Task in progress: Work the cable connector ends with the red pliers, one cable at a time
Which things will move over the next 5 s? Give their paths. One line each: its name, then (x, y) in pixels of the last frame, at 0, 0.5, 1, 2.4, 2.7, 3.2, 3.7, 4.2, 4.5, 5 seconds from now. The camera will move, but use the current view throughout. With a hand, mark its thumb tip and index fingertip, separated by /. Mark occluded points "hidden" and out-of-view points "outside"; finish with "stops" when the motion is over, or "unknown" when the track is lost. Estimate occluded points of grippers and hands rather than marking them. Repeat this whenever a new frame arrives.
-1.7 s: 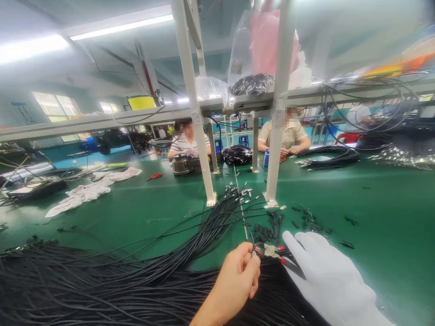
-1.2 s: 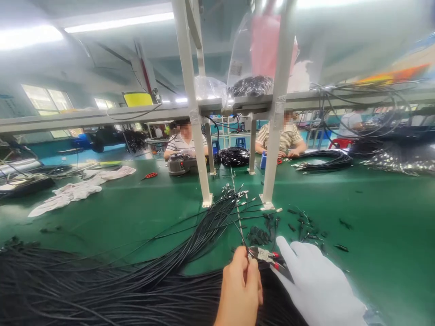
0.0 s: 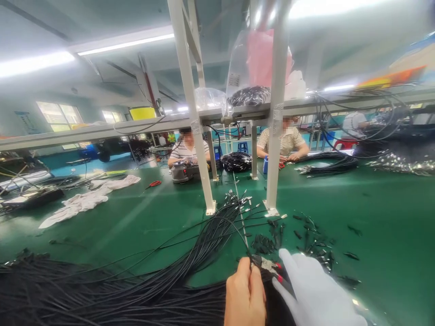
red-handled cutting pliers: (276, 270) (274, 271) (282, 276) (288, 277) (287, 277) (285, 279) (290, 283) (299, 274) (289, 267) (288, 266)
black cable with metal connector: (250, 257) (248, 256) (255, 260) (259, 268) (259, 267) (257, 269) (261, 268) (261, 271) (262, 271) (270, 274)
left hand: (260, 266)/(260, 285) (258, 262)/(258, 281) (264, 272)/(264, 282) (266, 285)/(266, 297) (263, 287)/(264, 295) (265, 285)/(261, 298) (264, 280)/(262, 281) (271, 280)/(264, 282) (266, 278)/(266, 295) (276, 277)/(279, 289)
right hand: (281, 274)/(281, 255) (283, 270)/(281, 257) (284, 277)/(286, 282) (295, 274)/(289, 250) (293, 275)/(291, 266) (297, 278)/(294, 273) (293, 284)/(301, 290) (290, 272)/(295, 280) (289, 269)/(293, 253) unknown

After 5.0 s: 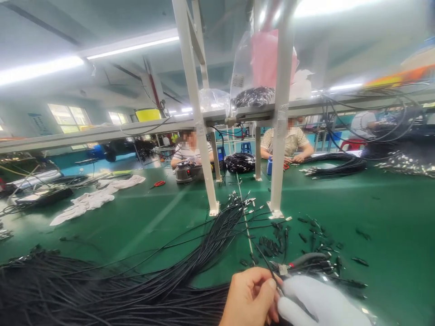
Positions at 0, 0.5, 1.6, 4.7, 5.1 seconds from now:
red-handled cutting pliers: (292, 268) (292, 268) (292, 268) hidden (323, 272)
black cable with metal connector: (273, 276) (271, 281) (273, 280) (268, 274) (262, 266)
left hand: (280, 279)/(283, 291) (270, 285)/(278, 295) (274, 290)/(280, 291) (275, 286)/(277, 282) (278, 271)/(275, 280)

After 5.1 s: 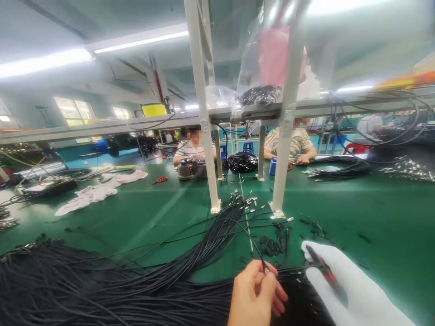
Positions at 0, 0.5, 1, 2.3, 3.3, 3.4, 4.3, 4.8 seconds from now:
red-handled cutting pliers: (325, 272) (289, 268) (289, 271) (296, 267) (286, 282) (289, 281) (281, 247) (283, 265)
black cable with metal connector: (263, 264) (259, 261) (260, 263) (258, 267) (252, 279) (254, 279) (248, 259) (252, 252)
left hand: (279, 269)/(276, 278) (270, 272)/(268, 284) (269, 276)/(264, 286) (262, 289)/(274, 286) (252, 284)/(252, 306) (254, 283)/(253, 304) (254, 261)/(255, 265) (262, 262)/(255, 258)
right hand: (310, 273)/(305, 250) (302, 268)/(294, 245) (301, 268)/(294, 248) (301, 267)/(296, 249) (302, 286)/(313, 300) (305, 295)/(321, 308) (288, 254)/(293, 261) (287, 273)/(289, 262)

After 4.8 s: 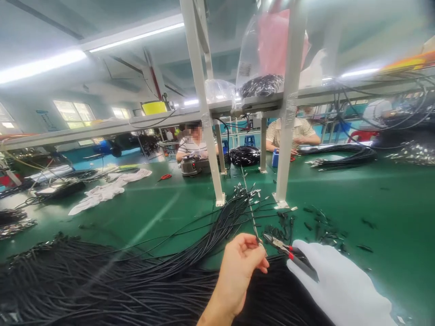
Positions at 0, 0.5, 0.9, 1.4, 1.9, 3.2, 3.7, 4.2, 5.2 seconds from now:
red-handled cutting pliers: (289, 251) (287, 258) (290, 263) (295, 269) (297, 273) (292, 273) (293, 273) (293, 267) (292, 258)
black cable with metal connector: (259, 240) (258, 244) (260, 245) (263, 244) (265, 243) (260, 248) (254, 251) (251, 245) (248, 242)
left hand: (269, 248)/(262, 245) (271, 251)/(259, 250) (276, 249)/(259, 251) (278, 253)/(265, 244) (281, 259)/(271, 245) (264, 253)/(263, 249) (267, 252)/(258, 252) (256, 252)/(258, 251) (262, 238)/(260, 244)
right hand: (293, 258)/(294, 248) (294, 262)/(294, 248) (293, 270)/(292, 268) (294, 280)/(310, 303) (296, 289)/(303, 312) (288, 290)/(309, 311) (288, 290)/(306, 312) unknown

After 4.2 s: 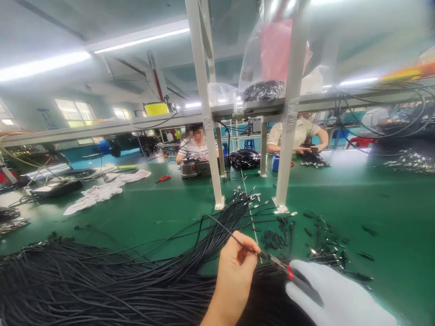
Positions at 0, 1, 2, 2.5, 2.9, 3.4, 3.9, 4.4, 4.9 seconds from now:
red-handled cutting pliers: (294, 275) (292, 265) (327, 228) (315, 240) (305, 254) (295, 282) (278, 316) (280, 312) (283, 311)
black cable with metal connector: (251, 251) (248, 247) (249, 250) (255, 248) (272, 262) (267, 262) (274, 275) (273, 279) (276, 278)
left hand: (256, 258)/(259, 257) (263, 243)/(260, 249) (263, 243)/(259, 251) (259, 239)/(255, 247) (279, 254)/(273, 258) (276, 269)/(284, 263) (275, 282)/(282, 288) (270, 284)/(280, 292) (273, 282)/(286, 291)

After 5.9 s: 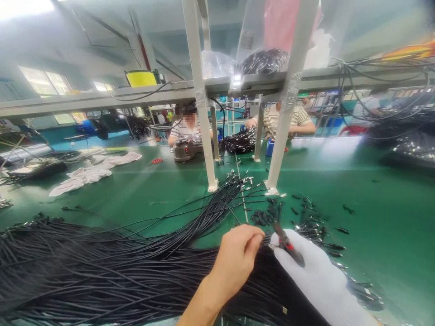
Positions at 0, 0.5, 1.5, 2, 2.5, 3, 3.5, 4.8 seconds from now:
red-handled cutting pliers: (288, 245) (302, 227) (313, 219) (281, 232) (278, 233) (275, 234) (276, 234) (307, 211)
black cable with metal connector: (257, 236) (254, 224) (260, 227) (254, 225) (255, 225) (252, 225) (251, 226) (233, 174)
left hand: (257, 237)/(266, 242) (254, 224)/(260, 235) (263, 225)/(262, 239) (261, 222)/(258, 235) (260, 226)/(258, 238) (257, 225)/(256, 243) (252, 232)/(256, 244) (236, 164)/(231, 161)
right hand: (279, 247)/(273, 244) (292, 230)/(290, 229) (296, 230)/(297, 239) (287, 233)/(289, 224) (285, 233)/(288, 219) (283, 235)/(287, 217) (283, 234)/(287, 216) (307, 213)/(306, 211)

